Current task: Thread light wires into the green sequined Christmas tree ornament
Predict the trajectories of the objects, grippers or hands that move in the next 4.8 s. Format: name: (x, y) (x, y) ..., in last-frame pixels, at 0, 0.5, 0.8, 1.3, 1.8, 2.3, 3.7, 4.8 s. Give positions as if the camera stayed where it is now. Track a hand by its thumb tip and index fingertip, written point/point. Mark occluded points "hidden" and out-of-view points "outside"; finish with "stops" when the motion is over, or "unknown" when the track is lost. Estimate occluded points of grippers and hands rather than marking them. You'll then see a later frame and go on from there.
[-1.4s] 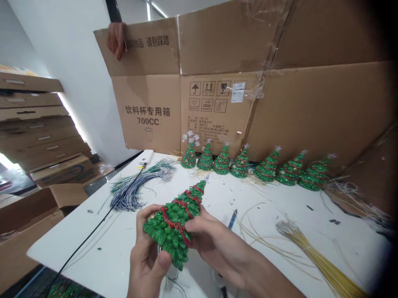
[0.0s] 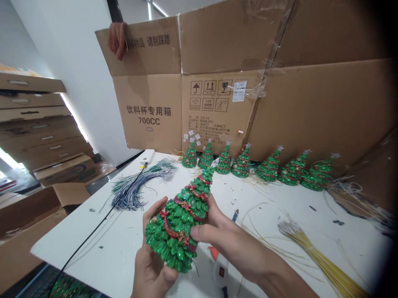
green sequined Christmas tree ornament: (181, 223) (180, 224) (180, 223) (179, 223) (181, 222) (181, 222) (189, 210) (176, 237)
left hand: (169, 267)/(175, 216) (167, 268)/(168, 212) (170, 271)/(170, 217) (170, 270)/(171, 217) (174, 266)/(170, 214) (175, 270)/(165, 209) unknown
right hand: (191, 231)/(185, 196) (189, 231)/(186, 195) (190, 231)/(187, 195) (191, 234)/(188, 198) (191, 230)/(189, 196) (192, 235)/(186, 195) (201, 188)/(187, 196) (208, 211)/(201, 231)

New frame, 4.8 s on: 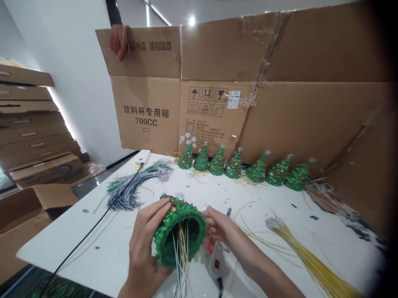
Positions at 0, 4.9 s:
green sequined Christmas tree ornament: (178, 230) (163, 208)
left hand: (179, 240)/(170, 207) (163, 214)/(159, 191)
right hand: (207, 207)/(200, 226) (216, 247)/(207, 253)

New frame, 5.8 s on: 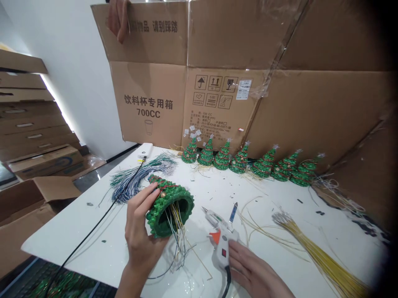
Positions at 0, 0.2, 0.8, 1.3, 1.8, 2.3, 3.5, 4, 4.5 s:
green sequined Christmas tree ornament: (169, 206) (174, 209) (200, 228) (204, 221) (206, 222) (203, 229) (187, 207) (181, 208) (187, 215)
left hand: (171, 213)/(160, 192) (176, 217)/(168, 196) (190, 230)/(204, 229) (183, 226)/(197, 205) (170, 229)/(187, 210) (179, 245)/(181, 210) (177, 222)/(183, 194) (183, 228)/(174, 194) (188, 245)/(172, 196)
right hand: (240, 244)/(229, 241) (237, 247)/(228, 244) (237, 230)/(203, 220) (231, 245)/(210, 234) (219, 258)/(211, 225) (211, 274)/(208, 228) (228, 220)/(220, 215) (248, 213)/(248, 218) (246, 211)/(247, 218)

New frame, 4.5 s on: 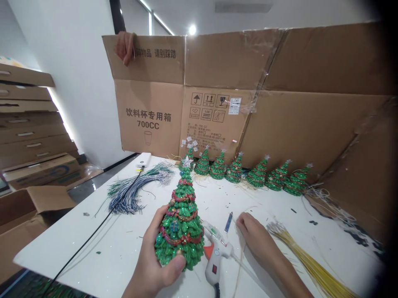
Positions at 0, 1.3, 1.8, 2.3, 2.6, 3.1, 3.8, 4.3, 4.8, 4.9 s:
green sequined Christmas tree ornament: (182, 223) (181, 230) (192, 229) (188, 227) (189, 229) (189, 228) (189, 224) (185, 221) stops
single yellow light wire: (243, 248) (223, 190) (224, 178) (218, 173) (218, 176) (223, 172) (227, 172) (244, 179) (247, 189) (248, 189)
left hand: (181, 252)/(168, 205) (157, 266)/(168, 209) (178, 257)/(176, 211) (177, 250)/(172, 210) (177, 252)/(173, 211) (179, 256)/(175, 209) (185, 253)/(176, 207) (187, 243)/(177, 205) stops
right hand: (241, 221)/(242, 228) (216, 179)/(208, 190) (231, 169)/(224, 179) (208, 194)/(207, 199) (205, 202)/(206, 205) (208, 191)/(209, 195) (209, 190)/(209, 196) (217, 199)/(215, 203) (213, 205)/(212, 206) (214, 204)/(214, 207)

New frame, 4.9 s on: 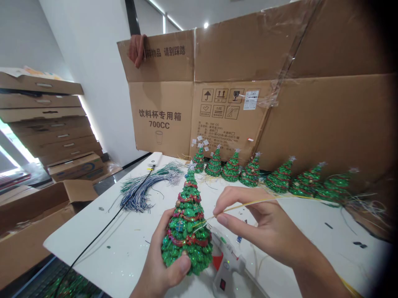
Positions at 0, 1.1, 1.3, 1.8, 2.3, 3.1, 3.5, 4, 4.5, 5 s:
green sequined Christmas tree ornament: (188, 228) (189, 228) (189, 228) (189, 228) (189, 228) (188, 226) (186, 226) (183, 225) stops
single yellow light wire: (261, 200) (278, 225) (280, 224) (278, 235) (279, 245) (265, 254) (261, 258) (260, 257) stops
left hand: (187, 256)/(183, 209) (189, 256)/(181, 209) (189, 257)/(182, 210) (189, 257)/(181, 209) (190, 258)/(183, 211) (193, 259)/(182, 208) (194, 257)/(180, 209) (194, 255)/(178, 210) (194, 250)/(176, 210) (193, 247)/(170, 209)
right hand: (219, 214)/(218, 218) (223, 227)/(222, 235) (222, 222)/(221, 231) (222, 222)/(221, 232) (223, 232)/(221, 243) (208, 231)/(205, 238) (204, 232)/(202, 241) (200, 234)/(199, 243) (201, 233)/(199, 240) (206, 232)/(206, 238)

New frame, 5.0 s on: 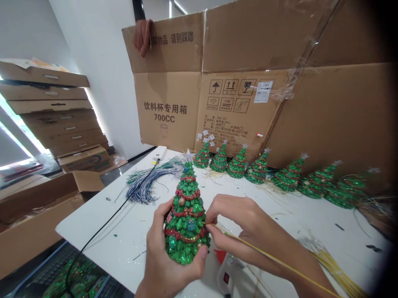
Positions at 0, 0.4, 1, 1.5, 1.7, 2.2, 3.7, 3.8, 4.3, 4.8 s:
green sequined Christmas tree ornament: (187, 219) (188, 220) (185, 216) (182, 214) (182, 213) (182, 211) (184, 214) (184, 214) (184, 212) (196, 221)
single yellow light wire: (271, 257) (271, 260) (254, 263) (249, 259) (250, 258) (249, 254) (258, 249) (258, 250) (253, 253) (235, 163)
left hand: (199, 242)/(176, 203) (201, 247)/(180, 206) (195, 239)/(177, 205) (194, 233)/(176, 204) (193, 232)/(175, 204) (193, 230)/(174, 202) (193, 228)/(180, 205) (193, 228)/(180, 205) (194, 227)/(178, 205) (170, 214)/(195, 208)
right hand: (214, 228)/(214, 234) (216, 230)/(216, 236) (207, 222)/(208, 235) (202, 220)/(201, 227) (202, 218)/(201, 225) (202, 215)/(200, 223) (204, 217)/(198, 224) (204, 217)/(199, 223) (202, 215)/(197, 222) (203, 187)/(195, 190)

